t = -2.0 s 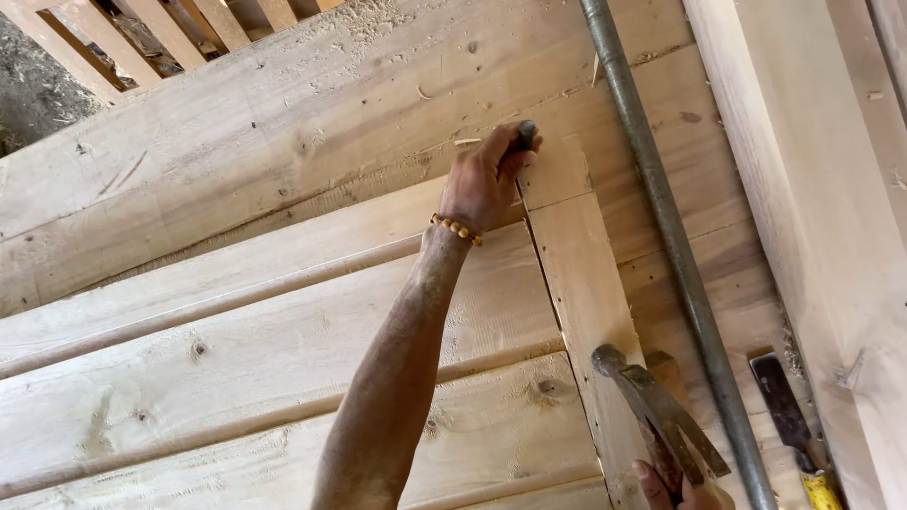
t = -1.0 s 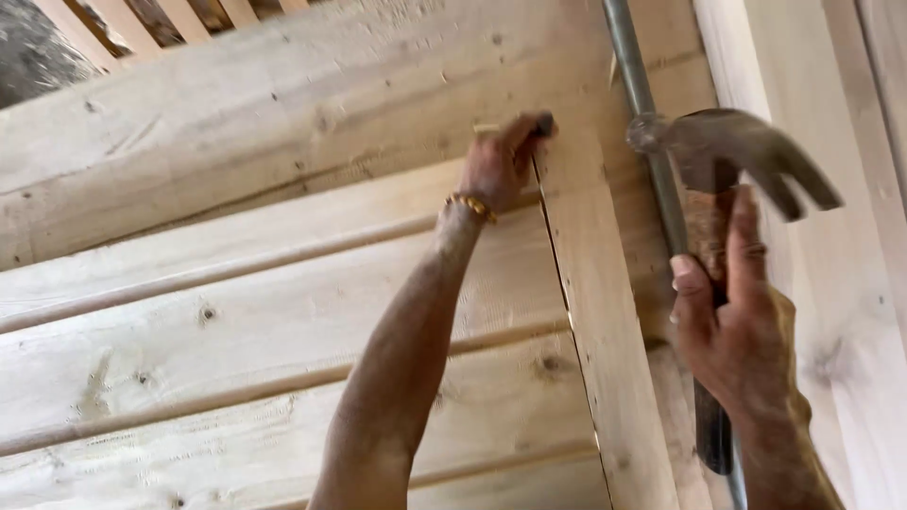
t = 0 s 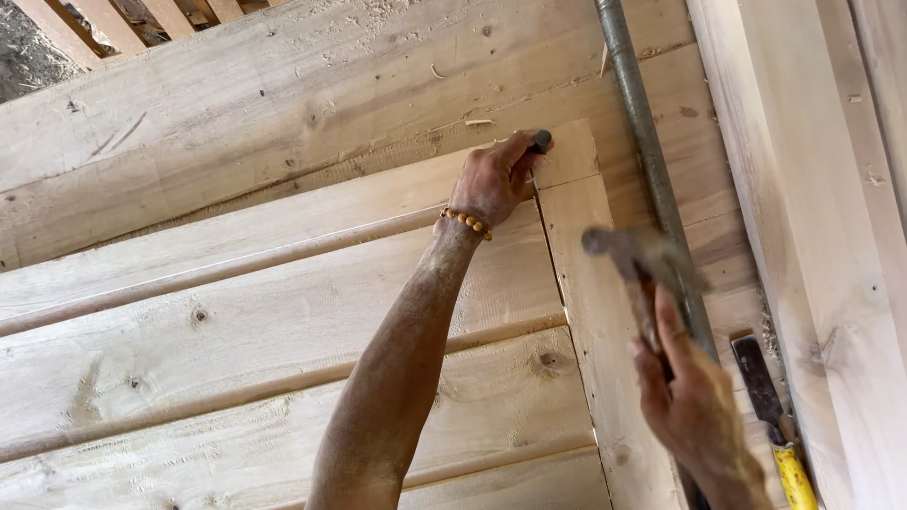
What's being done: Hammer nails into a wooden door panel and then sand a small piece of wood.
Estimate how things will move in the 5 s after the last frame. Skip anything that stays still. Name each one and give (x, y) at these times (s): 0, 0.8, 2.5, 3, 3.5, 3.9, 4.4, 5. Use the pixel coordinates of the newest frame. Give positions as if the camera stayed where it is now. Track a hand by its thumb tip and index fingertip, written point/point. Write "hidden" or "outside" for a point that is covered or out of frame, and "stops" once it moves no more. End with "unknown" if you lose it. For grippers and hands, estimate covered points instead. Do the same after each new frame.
claw hammer with wooden handle: (652, 326) (660, 219) (659, 347) (660, 370) (661, 391) (636, 344) (666, 435) (696, 454)
small metal nail punch: (539, 144) (553, 163) (546, 209) (533, 227) (546, 238) (548, 240) (562, 273) (565, 283)
left hand: (541, 161)/(541, 138) (541, 171)/(550, 153) (532, 209)/(543, 192) (540, 228)/(543, 218) (539, 242)/(550, 223) (542, 251)/(555, 226) (558, 282)/(570, 266) (552, 289)/(570, 271)
right hand: (641, 355)/(671, 302) (634, 251)/(670, 184) (621, 357)/(657, 298) unknown

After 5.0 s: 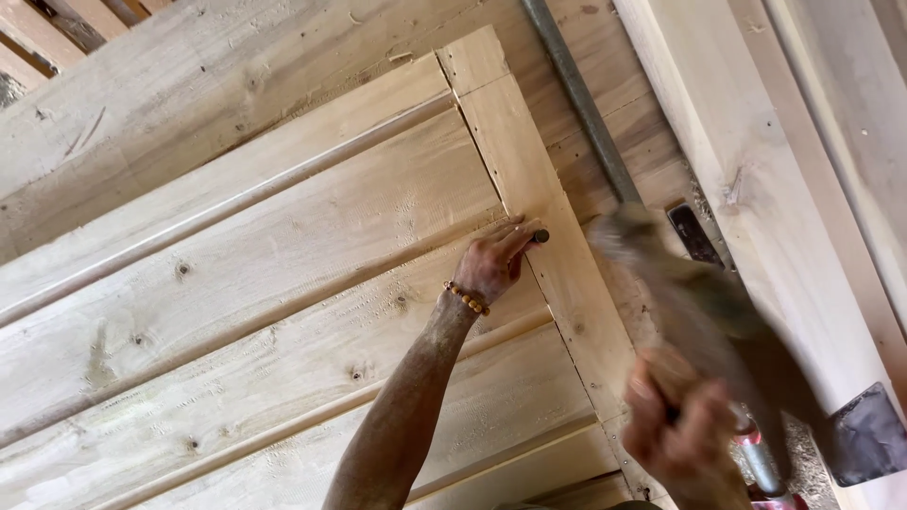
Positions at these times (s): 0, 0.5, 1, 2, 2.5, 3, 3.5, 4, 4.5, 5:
claw hammer with wooden handle: (677, 375) (654, 379) (686, 405) (727, 480) (700, 462) (716, 497) (685, 491) outside outside outside
small metal nail punch: (537, 238) (536, 248) (544, 257) (586, 310) (592, 326) (608, 346) (602, 352) (638, 400) (638, 415) (644, 419)
left hand: (526, 246)/(540, 225) (533, 252)/(542, 239) (535, 262)/(545, 247) (577, 315)/(590, 300) (584, 325)/(601, 316) (595, 352)/(610, 338) (600, 360)/(622, 344) (624, 400)/(645, 395) (618, 409)/(648, 410) (638, 416)/(655, 413)
right hand: (629, 372)/(667, 331) (637, 397)/(674, 349) (640, 410)/(688, 367) (678, 472)/(734, 430) (674, 480)/(721, 436) outside/(747, 483) outside/(705, 474) outside outside outside

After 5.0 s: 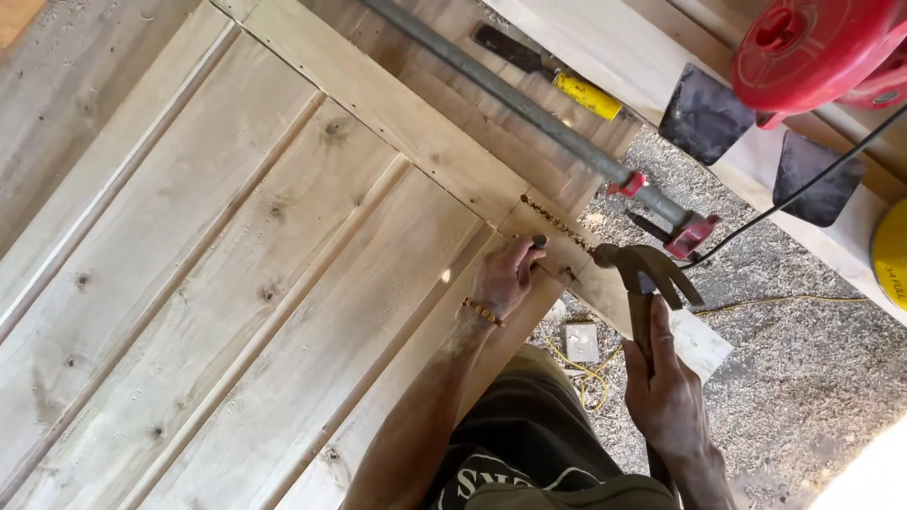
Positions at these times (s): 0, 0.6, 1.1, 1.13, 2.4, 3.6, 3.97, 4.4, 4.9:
claw hammer with wooden handle: (643, 326) (615, 313) (663, 356) (665, 358) (644, 339) (705, 395) (681, 324) (570, 337) outside
small metal nail punch: (537, 244) (548, 245) (548, 255) (550, 254) (562, 271) (606, 358) (454, 450) outside outside
left hand: (533, 245)/(541, 233) (528, 255)/(547, 235) (544, 257)/(551, 248) (545, 258)/(552, 249) (556, 265)/(560, 257) (613, 357)/(612, 349) (462, 448)/(457, 431) outside outside
right hand: (627, 344)/(662, 292) (616, 363)/(628, 322) (650, 384)/(680, 336) (651, 383)/(680, 335) (643, 381)/(654, 340) (701, 424)/(722, 378) (664, 353)/(690, 347) (561, 356)/(578, 343) outside

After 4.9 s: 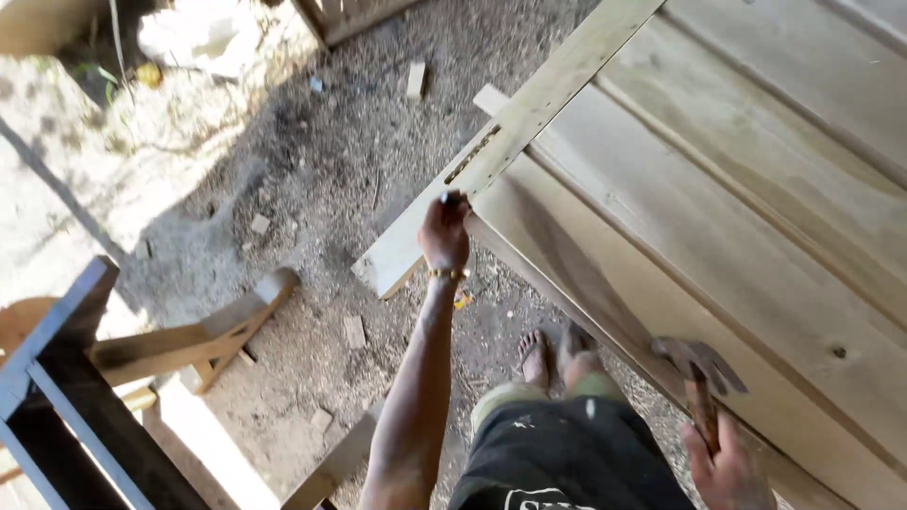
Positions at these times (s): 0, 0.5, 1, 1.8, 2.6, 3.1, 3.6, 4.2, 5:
claw hammer with wooden handle: (703, 411) (623, 253) (562, 192) (587, 235) (551, 186) (583, 226) (572, 191) (598, 191) (558, 125)
small metal nail punch: (452, 203) (480, 113) (517, 122) (516, 111) (525, 137) (520, 99) (520, 107) (524, 101) (528, 103)
left hand: (459, 208)/(456, 197) (485, 123)/(488, 115) (513, 129)/(520, 118) (517, 116)/(521, 107) (511, 154)/(529, 124) (516, 107)/(522, 98) (511, 116)/(522, 98) (524, 109)/(530, 98) (516, 114)/(531, 90)
right hand: (688, 430)/(711, 413) (602, 259)/(629, 248) (549, 198)/(582, 176) (573, 246)/(604, 221) (541, 186)/(561, 163) (565, 240)/(599, 203) (556, 202)/(588, 173) (581, 203)/(613, 165) (540, 139)/(567, 97)

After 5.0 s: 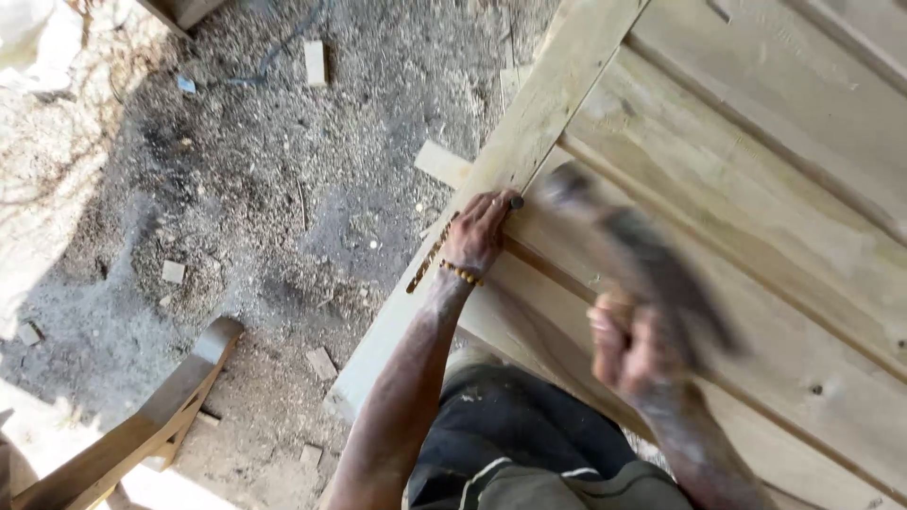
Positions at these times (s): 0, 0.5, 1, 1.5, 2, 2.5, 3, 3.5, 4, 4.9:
claw hammer with wooden handle: (624, 305) (616, 313) (624, 291) (619, 256) (620, 248) (604, 230) (607, 249) (583, 184) (608, 266) (608, 143)
small metal nail punch: (513, 204) (500, 174) (508, 181) (489, 151) (497, 143) (481, 134) (502, 107) (507, 122) (504, 71) (515, 74)
left hand: (500, 217)/(513, 190) (501, 183)/(505, 168) (497, 190)/(507, 165) (497, 163)/(498, 150) (497, 147)/(499, 131) (486, 133)/(492, 118) (499, 117)/(505, 99) (496, 131)/(513, 107) (500, 86)/(512, 66) (507, 85)/(510, 64)
right hand: (596, 315)/(631, 274) (603, 326)/(623, 282) (603, 309)/(638, 264) (605, 272)/(632, 224) (605, 265)/(642, 209) (583, 247)/(608, 201) (589, 267)/(622, 218) (577, 216)/(599, 160) (595, 285)/(630, 235) (607, 161)/(669, 86)

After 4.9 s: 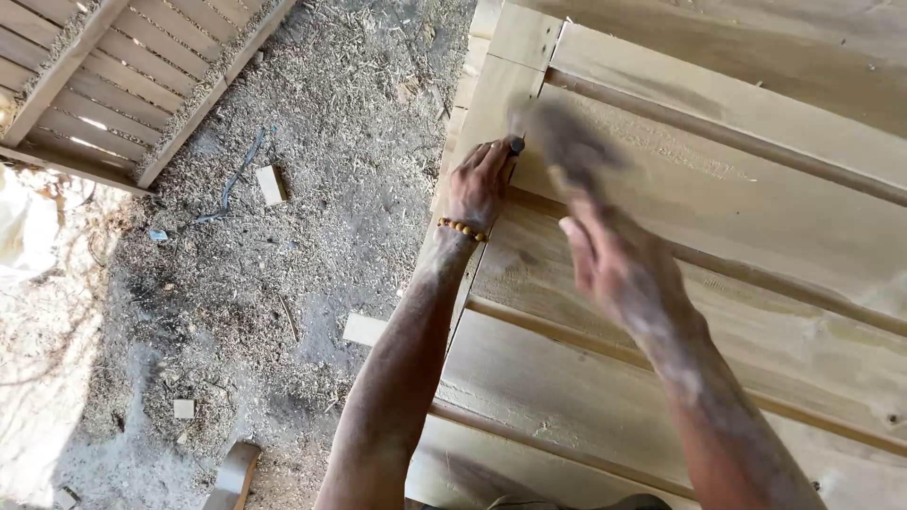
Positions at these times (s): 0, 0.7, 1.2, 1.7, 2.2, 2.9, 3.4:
claw hammer with wooden handle: (584, 210) (624, 273) (691, 203) (641, 269) (628, 269) (625, 198) (625, 202)
small metal nail punch: (514, 147) (496, 104) (511, 102) (499, 96) (500, 89) (481, 83) (489, 80)
left hand: (507, 157)/(509, 139) (498, 112)/(504, 95) (506, 116)/(513, 92) (503, 101)/(505, 90) (501, 101)/(506, 85) (486, 95)/(488, 89) (492, 91)/(494, 78)
right hand: (588, 225)/(630, 160) (608, 287)/(642, 233) (633, 217)/(717, 145) (622, 280)/(656, 228) (615, 284)/(648, 231) (606, 213)/(643, 149) (608, 218)/(649, 155)

